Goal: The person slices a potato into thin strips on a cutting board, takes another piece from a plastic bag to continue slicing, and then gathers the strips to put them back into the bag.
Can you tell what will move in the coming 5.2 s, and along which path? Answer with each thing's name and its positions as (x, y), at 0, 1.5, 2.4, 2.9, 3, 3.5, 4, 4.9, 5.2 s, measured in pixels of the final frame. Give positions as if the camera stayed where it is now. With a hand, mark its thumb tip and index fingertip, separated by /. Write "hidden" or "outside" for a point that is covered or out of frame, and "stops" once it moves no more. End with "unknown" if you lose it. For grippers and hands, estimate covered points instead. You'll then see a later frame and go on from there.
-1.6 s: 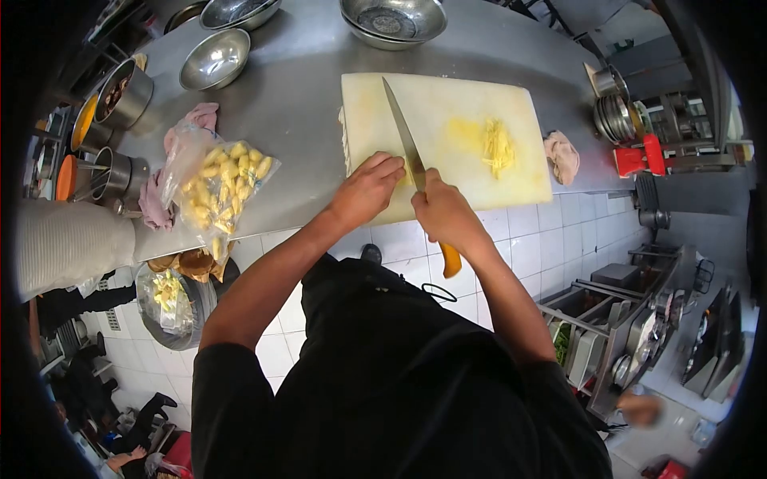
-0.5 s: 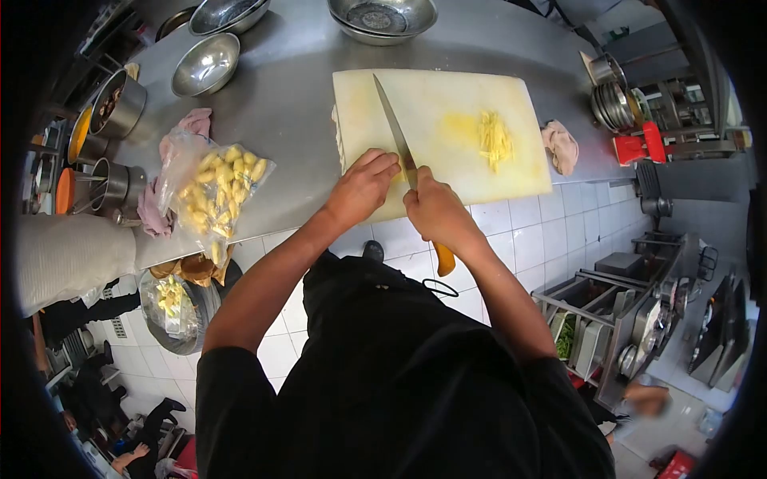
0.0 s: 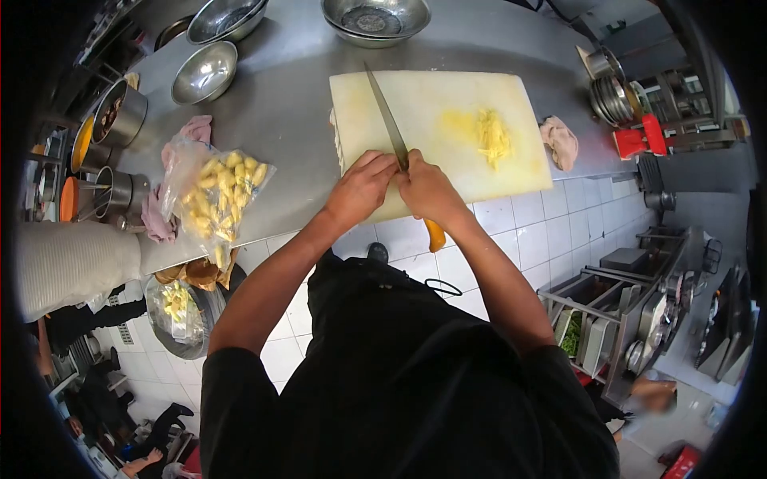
chef's knife with orange handle: (401, 156) (399, 162) (397, 164) (399, 167) (400, 166) (404, 173) (397, 166) stops
left hand: (384, 179)/(396, 167) (378, 181)/(392, 168) (378, 182)/(392, 169) (367, 187)/(386, 172) stops
right hand: (404, 176)/(412, 173) (400, 182)/(407, 177) (397, 185)/(407, 178) (397, 189)/(407, 182) (399, 188)/(409, 182) (400, 193)/(410, 189) (396, 191)/(406, 184) stops

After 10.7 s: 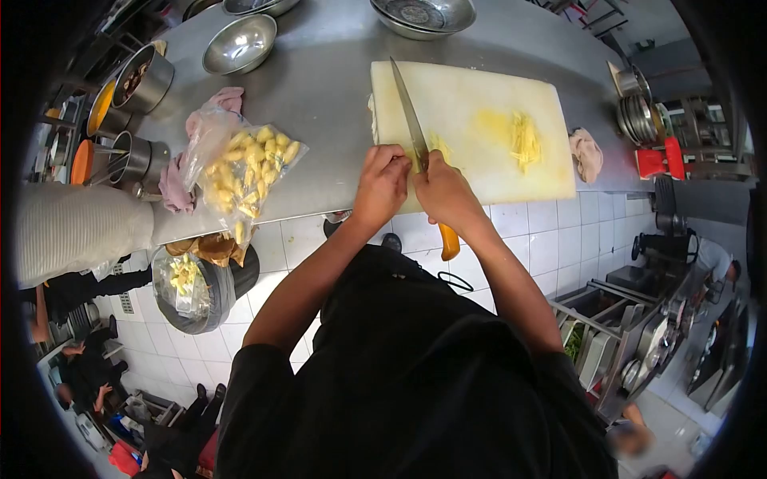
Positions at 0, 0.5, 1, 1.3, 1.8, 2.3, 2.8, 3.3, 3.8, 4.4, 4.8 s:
chef's knife with orange handle: (423, 157) (425, 160) (421, 160) (421, 159) (422, 161) (422, 156) (416, 156) (419, 161) (416, 157) (476, 153) (496, 170)
left hand: (406, 166)/(408, 160) (406, 166)/(408, 160) (404, 168)/(409, 160) (405, 168)/(409, 160) (406, 168)/(409, 161) (403, 168)/(407, 161) (406, 168)/(407, 160) (406, 165)/(407, 158) (406, 167)/(407, 160) (433, 168)/(433, 155) (442, 159)/(437, 145)
right hand: (420, 174)/(427, 176) (421, 175)/(430, 178) (420, 176)/(426, 172) (419, 176)/(428, 179) (419, 179)/(428, 180) (418, 173)/(426, 172) (413, 175)/(423, 174) (416, 179)/(424, 178) (412, 176)/(422, 174) (473, 182)/(475, 182) (492, 191)/(494, 196)

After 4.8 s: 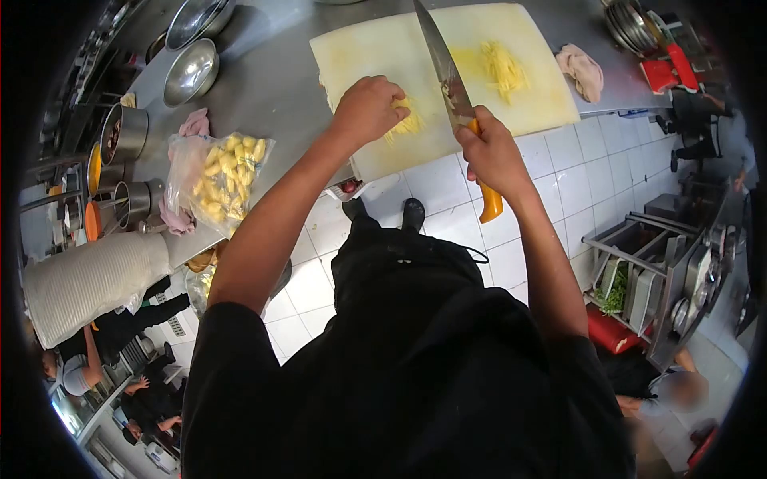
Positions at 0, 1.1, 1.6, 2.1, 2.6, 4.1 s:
chef's knife with orange handle: (459, 105) (388, 145) (466, 111) (468, 90) (412, 110) (397, 106)
bunch of yellow potato slices and strips: (404, 119) (400, 111) (467, 88) (485, 71) hidden hidden
thin yellow potato slice: hidden (322, 99) (382, 118) (385, 114) (393, 114) (394, 122)
left hand: (403, 110)/(397, 98) (305, 100)/(311, 104) (372, 115)/(369, 118) (371, 102)/(368, 98) (389, 119)/(386, 110) (387, 117)/(386, 113)
right hand: (459, 130)/(467, 135) (394, 164)/(403, 159) (469, 129)/(475, 127) (473, 108)/(480, 104) (419, 129)/(430, 123) (401, 122)/(411, 118)

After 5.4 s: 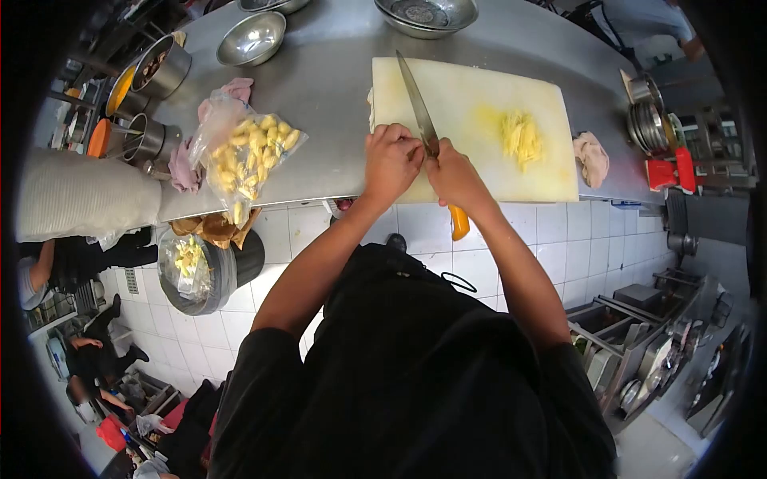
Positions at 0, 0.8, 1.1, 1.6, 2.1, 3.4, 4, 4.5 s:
chef's knife with orange handle: (431, 144) (434, 146) (466, 144) (463, 160) (491, 184) (518, 205) (467, 183) (463, 184)
thin yellow potato slice: (425, 157) (425, 154) (466, 129) hidden hidden hidden hidden hidden
small potato sliver: hidden hidden hidden hidden (469, 130) (419, 141) (409, 155) (428, 169)
left hand: (420, 149)/(419, 146) (420, 148)/(421, 144) (424, 144)/(424, 139) (497, 143)/(496, 142) (442, 136)/(460, 124) (420, 142)/(415, 138) (403, 159)/(401, 146) (424, 163)/(429, 158)
right hand: (433, 159)/(437, 159) (433, 166)/(439, 167) (467, 178)/(479, 165) (473, 198)/(479, 182) (496, 224)/(504, 211) (516, 230)/(517, 210) (470, 213)/(472, 190) (467, 210)/(471, 188)

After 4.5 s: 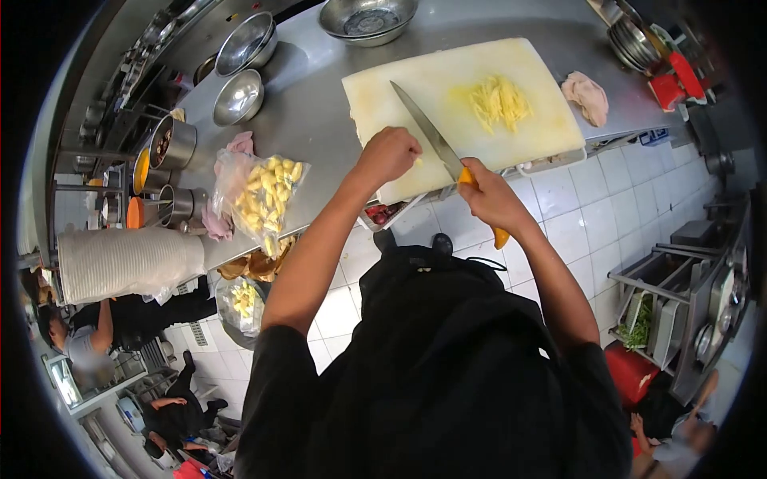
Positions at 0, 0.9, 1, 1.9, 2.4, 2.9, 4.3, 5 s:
chef's knife with orange handle: (452, 163) (431, 153) (427, 154) (420, 145) (418, 142) (416, 145) (490, 115) (511, 140)
left hand: (413, 156)/(417, 150) (412, 160)/(411, 154) (411, 157)/(410, 153) (413, 156)/(411, 153) (413, 155)/(411, 153) (413, 156)/(411, 153) (458, 134)/(451, 123) (498, 71)/(497, 66)
right hand: (463, 186)/(463, 164) (441, 174)/(434, 135) (436, 173)/(430, 134) (428, 164)/(423, 123) (426, 158)/(421, 120) (424, 166)/(420, 127) (505, 155)/(514, 139) (522, 178)/(529, 165)

